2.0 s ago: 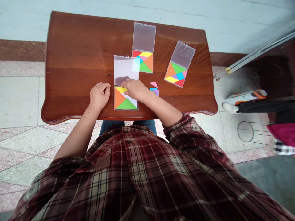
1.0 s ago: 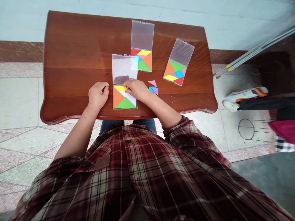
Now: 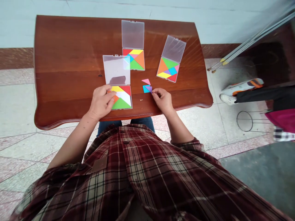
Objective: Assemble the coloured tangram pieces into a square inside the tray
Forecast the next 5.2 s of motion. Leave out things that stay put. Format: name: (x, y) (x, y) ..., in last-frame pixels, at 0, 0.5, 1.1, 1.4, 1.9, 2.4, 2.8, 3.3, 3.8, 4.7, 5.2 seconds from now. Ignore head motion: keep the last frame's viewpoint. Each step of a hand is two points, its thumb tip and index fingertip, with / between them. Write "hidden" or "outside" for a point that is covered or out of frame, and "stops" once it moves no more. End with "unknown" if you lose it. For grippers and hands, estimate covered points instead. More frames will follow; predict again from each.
blue square tangram piece: (146, 89) (146, 89) (146, 89) (146, 89) (147, 87) (136, 89) (124, 96) stops
left hand: (114, 98)/(115, 94) (124, 109)/(122, 102) (107, 96)/(106, 91) (109, 101)/(109, 96) (110, 102)/(110, 96) (109, 102)/(110, 96) (110, 102)/(110, 97) (110, 102)/(111, 98) (110, 102)/(111, 100) stops
right hand: (153, 94)/(151, 94) (153, 94)/(150, 94) (148, 91)/(149, 88) (148, 90)/(149, 86) (144, 91)/(150, 85) (137, 93)/(138, 89) (125, 99)/(128, 92) (125, 101)/(129, 94) (125, 101)/(127, 94) (140, 89)/(137, 88) (152, 90)/(152, 87)

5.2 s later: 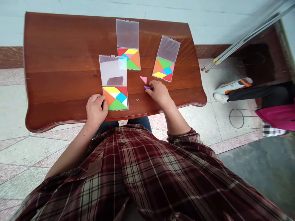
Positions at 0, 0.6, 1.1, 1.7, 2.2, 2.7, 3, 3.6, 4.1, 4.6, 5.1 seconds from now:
small purple triangle tangram piece: (148, 88) (148, 90) (147, 89) (133, 91) (117, 94) stops
small pink triangle tangram piece: (144, 80) (144, 80) (144, 80) (144, 80) (144, 80) (144, 80) (144, 80) (144, 80) (143, 79) (131, 96) (128, 99)
right hand: (148, 90)/(148, 87) (148, 92)/(149, 90) (147, 92)/(148, 90) (134, 94)/(134, 92) (117, 93)/(116, 94) (113, 95)/(112, 96) (122, 91)/(116, 92) (129, 85)/(127, 85) (139, 79)/(144, 78) (132, 95)/(133, 93) (128, 100)/(128, 101)

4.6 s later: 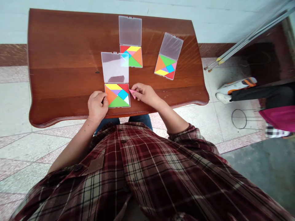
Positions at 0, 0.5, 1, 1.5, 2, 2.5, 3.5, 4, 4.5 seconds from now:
small pink triangle tangram piece: (133, 93) (130, 96) (126, 99) (129, 99) stops
right hand: (134, 92)/(135, 90) (130, 97)/(130, 98) (127, 99)/(126, 97) (132, 98)/(130, 99) (135, 98)/(132, 97) (134, 98)/(131, 95) (143, 95)/(139, 94) (142, 97)/(138, 96) (139, 101)/(135, 102)

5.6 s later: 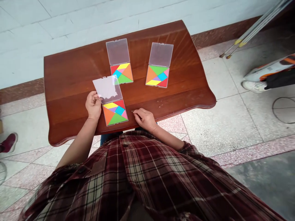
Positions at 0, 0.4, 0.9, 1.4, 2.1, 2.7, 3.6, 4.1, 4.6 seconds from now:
clear plastic tangram tray with hinged lid: (112, 101) (113, 101) (114, 100) (110, 101) (110, 101) (111, 100) (109, 99) (107, 96) (103, 92)
left hand: (101, 98)/(96, 93) (102, 97)/(98, 93) (101, 97)/(97, 93) (97, 97)/(94, 94) (98, 97)/(95, 93) (101, 101)/(94, 92) (116, 122)/(110, 111) (113, 118)/(106, 108) (106, 115)/(103, 108)
right hand: (135, 114)/(132, 114) (136, 113)/(134, 114) (136, 112)/(134, 112) (136, 112)/(134, 112) (136, 113)/(133, 112) (126, 122)/(125, 114) (125, 118)/(125, 113) (124, 114)/(123, 109) (121, 109)/(120, 103)

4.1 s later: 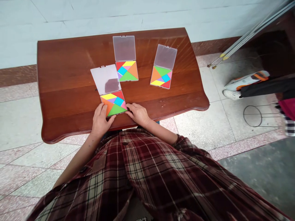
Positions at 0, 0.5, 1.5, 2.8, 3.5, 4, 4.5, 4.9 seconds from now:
clear plastic tangram tray with hinged lid: (110, 92) (106, 88) (97, 71) (96, 68) stops
clear plastic tangram tray with hinged lid: (126, 60) (126, 60) (126, 60) (126, 60) (126, 59) (130, 74) (130, 90) (130, 92)
left hand: (114, 116)/(107, 105) (107, 112)/(105, 104) (99, 95)/(95, 86) (95, 93)/(94, 85) unknown
right hand: (126, 112)/(125, 107) (123, 107)/(122, 101) (127, 92)/(126, 84) (164, 91)/(162, 86) (135, 75)/(134, 70) (137, 92)/(137, 90) (141, 108)/(139, 104) (142, 104)/(139, 102)

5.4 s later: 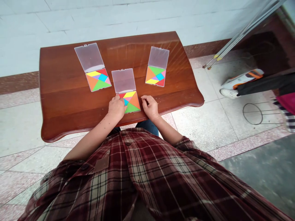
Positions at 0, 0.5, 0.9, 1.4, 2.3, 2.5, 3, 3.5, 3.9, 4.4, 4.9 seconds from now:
blue square tangram piece: (125, 103) (125, 103) (124, 102) (125, 103) (103, 107) stops
small pink triangle tangram piece: (128, 99) (128, 99) (128, 99) (128, 99) (128, 99) (128, 99) (128, 99) (129, 99) (129, 98) (127, 99) (101, 105)
left hand: (125, 107)/(123, 104) (123, 106)/(126, 103) (123, 107)/(124, 101) (124, 107)/(124, 100) (104, 104)/(101, 100) (122, 102)/(123, 98) (127, 100)/(128, 93) (126, 100)/(127, 100) (127, 101)/(127, 101) (125, 102)/(126, 100) (100, 107)/(100, 105)

